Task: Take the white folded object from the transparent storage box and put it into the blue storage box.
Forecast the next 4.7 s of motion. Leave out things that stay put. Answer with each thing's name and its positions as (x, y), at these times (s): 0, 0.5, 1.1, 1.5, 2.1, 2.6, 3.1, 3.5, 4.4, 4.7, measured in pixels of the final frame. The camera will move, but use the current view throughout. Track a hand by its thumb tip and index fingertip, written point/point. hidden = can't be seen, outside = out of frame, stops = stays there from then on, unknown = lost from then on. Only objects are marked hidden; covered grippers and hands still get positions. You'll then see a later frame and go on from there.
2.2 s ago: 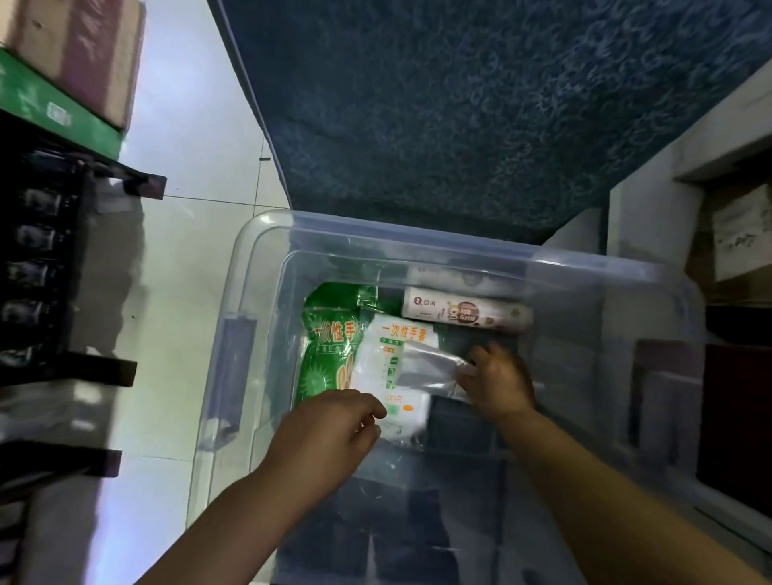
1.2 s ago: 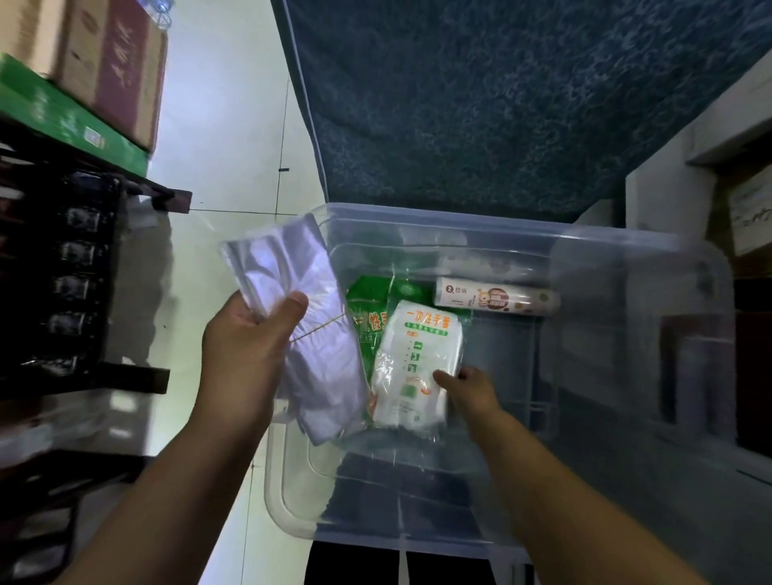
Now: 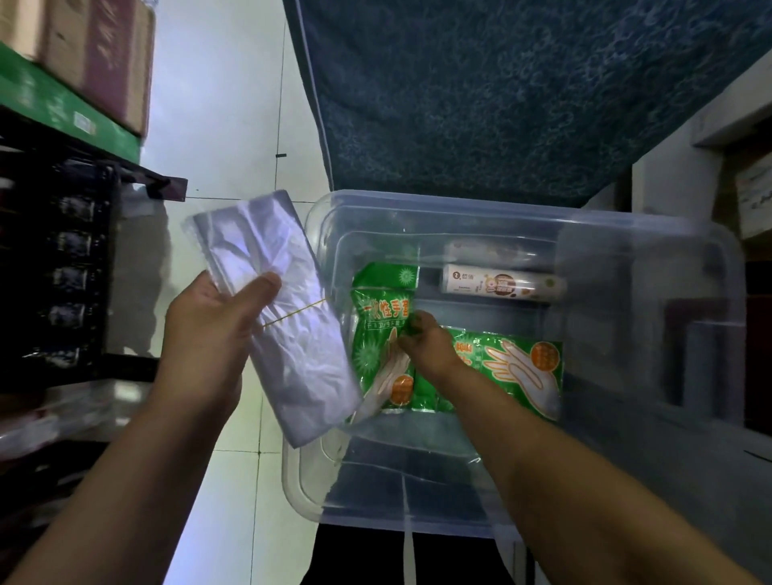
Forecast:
wide folded white plastic bag bundle: (281, 316) (285, 325) (319, 319) (260, 301) (225, 328) (236, 334) (263, 353) (343, 261) hidden hidden
narrow folded white plastic bag bundle: hidden hidden (373, 333) (373, 333) (360, 335) (377, 343) (390, 338) (465, 313) hidden hidden
green disposable glove pack: (382, 338) (378, 328) (493, 376) (492, 394) stops
left hand: (274, 275)/(272, 265) (276, 285)/(277, 276) (313, 278)/(316, 274) (243, 261)/(244, 269) (205, 284)/(206, 278) (217, 287)/(221, 280) (216, 291)/(232, 296) (328, 183)/(400, 220) unknown
right hand: (401, 340)/(406, 326) (393, 322)/(404, 322) (491, 367)/(487, 345) (391, 355)/(389, 347) (367, 342)/(365, 340) (376, 361)/(387, 353) (402, 354)/(402, 357) (530, 456)/(558, 328) unknown

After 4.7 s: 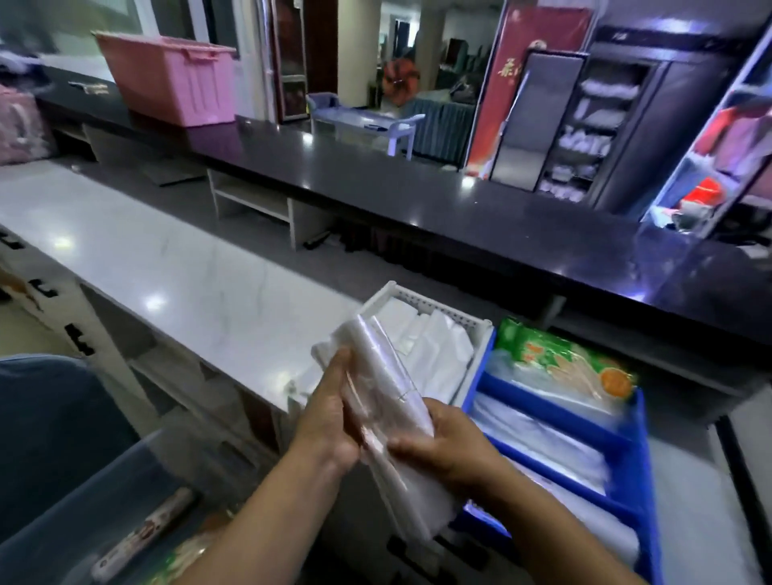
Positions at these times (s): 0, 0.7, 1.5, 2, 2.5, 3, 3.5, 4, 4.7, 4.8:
wide folded white plastic bag bundle: (374, 428) (588, 421) (679, 421) (629, 388) (528, 410) (528, 426) (536, 425) (543, 416) stops
narrow folded white plastic bag bundle: (392, 413) (593, 407) (674, 402) (632, 372) (530, 389) (531, 401) (540, 403) (546, 403) stops
stack of clear plastic bags: (543, 440) (543, 440) (547, 445) (549, 447) (552, 454) (547, 454) (535, 444) stops
left hand: (351, 343)/(380, 361) (536, 333)/(561, 355) (529, 429)/(532, 418) (533, 421)/(530, 415) (536, 442)/(524, 439) (529, 440)/(524, 444) (550, 430)/(537, 382) (516, 430)/(525, 411) (487, 441)/(506, 425) (494, 430)/(512, 411)
right hand: (387, 448)/(388, 424) (606, 441)/(598, 418) (670, 434)/(681, 420) (639, 410)/(641, 386) (565, 423)/(564, 407) (559, 433)/(551, 394) (564, 435)/(547, 393) (575, 426)/(567, 420) (589, 449)/(592, 438) (589, 438)/(592, 425)

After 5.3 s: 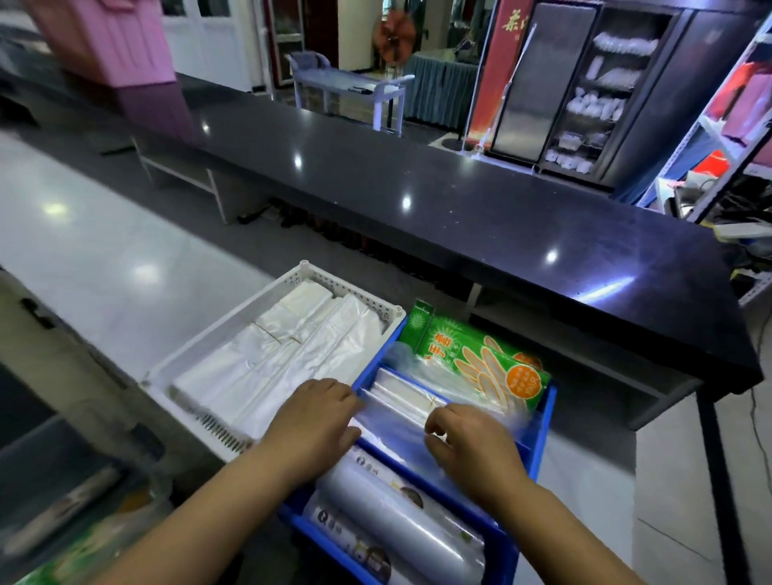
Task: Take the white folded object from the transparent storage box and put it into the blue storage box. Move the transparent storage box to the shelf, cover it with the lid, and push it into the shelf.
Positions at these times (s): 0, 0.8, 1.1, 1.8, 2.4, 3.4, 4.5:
transparent storage box: (72, 507) (72, 507) (72, 507) (65, 572) outside outside outside
left hand: (352, 434)/(355, 409) outside outside outside outside outside outside
right hand: (422, 430)/(420, 427) outside outside (9, 553)/(16, 556) outside outside unknown

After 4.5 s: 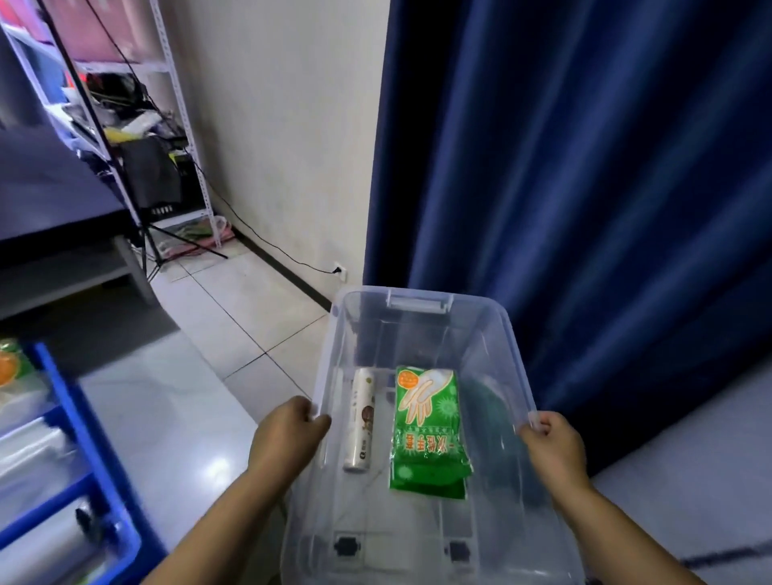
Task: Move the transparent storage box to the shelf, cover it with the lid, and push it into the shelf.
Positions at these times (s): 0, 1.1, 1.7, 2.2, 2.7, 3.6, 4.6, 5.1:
transparent storage box: (428, 440) (292, 249) (212, 197) (123, 170) (22, 165) outside outside outside
left hand: (320, 412)/(311, 419) (230, 249)/(228, 251) (146, 197)/(146, 200) (65, 174)/(68, 175) outside outside outside outside
right hand: (521, 427)/(524, 429) (334, 220)/(335, 216) (242, 169)/(243, 166) (151, 148)/(151, 143) (46, 138)/(46, 136) outside outside (6, 138)/(10, 140)

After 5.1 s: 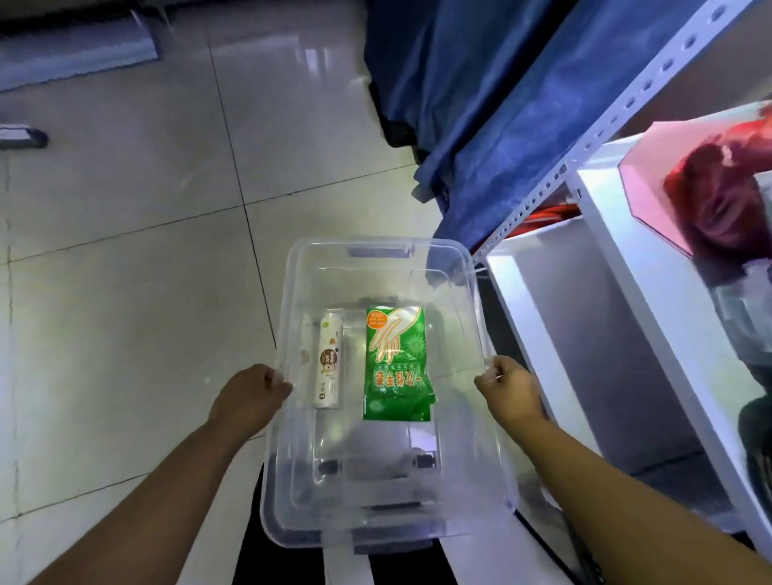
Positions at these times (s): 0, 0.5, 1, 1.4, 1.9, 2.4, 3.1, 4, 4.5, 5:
transparent storage box: (386, 392) (387, 355) (386, 347) stops
transparent box lid: (668, 508) (668, 508) (668, 508) (668, 508) (640, 500) (601, 439) (446, 384) (391, 338) stops
left hand: (290, 379)/(283, 382) (328, 362)/(326, 362) (329, 349)/(327, 345) (386, 335)/(393, 335) (415, 373)/(428, 378) (434, 415)/(448, 423) (416, 372)/(413, 360) (341, 362)/(329, 362) (348, 380)/(342, 334) (355, 409)/(372, 362)
right hand: (480, 372)/(481, 366) (445, 351)/(449, 343) (457, 355)/(456, 344) (537, 409)/(534, 395) (690, 515)/(711, 545) (552, 476)/(568, 489) (482, 476)/(494, 470) (419, 424)/(437, 434) (405, 428)/(419, 446) (390, 426)/(396, 442)

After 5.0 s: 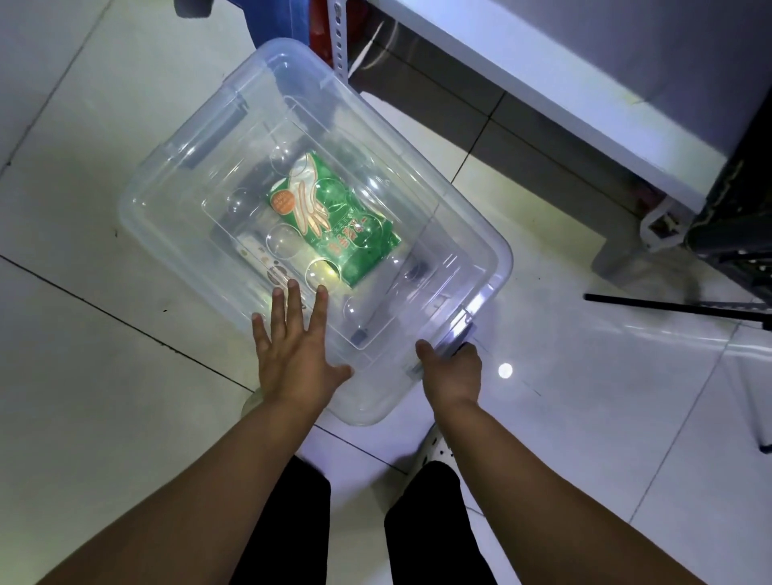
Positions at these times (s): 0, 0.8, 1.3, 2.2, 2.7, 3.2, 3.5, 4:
transparent storage box: (320, 239) (320, 239) (320, 239) (324, 245) (398, 282) (708, 138) outside outside
transparent box lid: (316, 229) (326, 233) (313, 223) (318, 234) (396, 269) outside outside outside
left hand: (354, 362)/(319, 282) (218, 154)/(165, 107) (210, 141)/(183, 115) (230, 277)/(199, 287) (214, 293)/(198, 320) outside outside outside
right hand: (418, 341)/(441, 350) (284, 233)/(278, 169) (285, 232)/(276, 170) (451, 231)/(474, 233) (599, 220)/(636, 240) outside outside outside

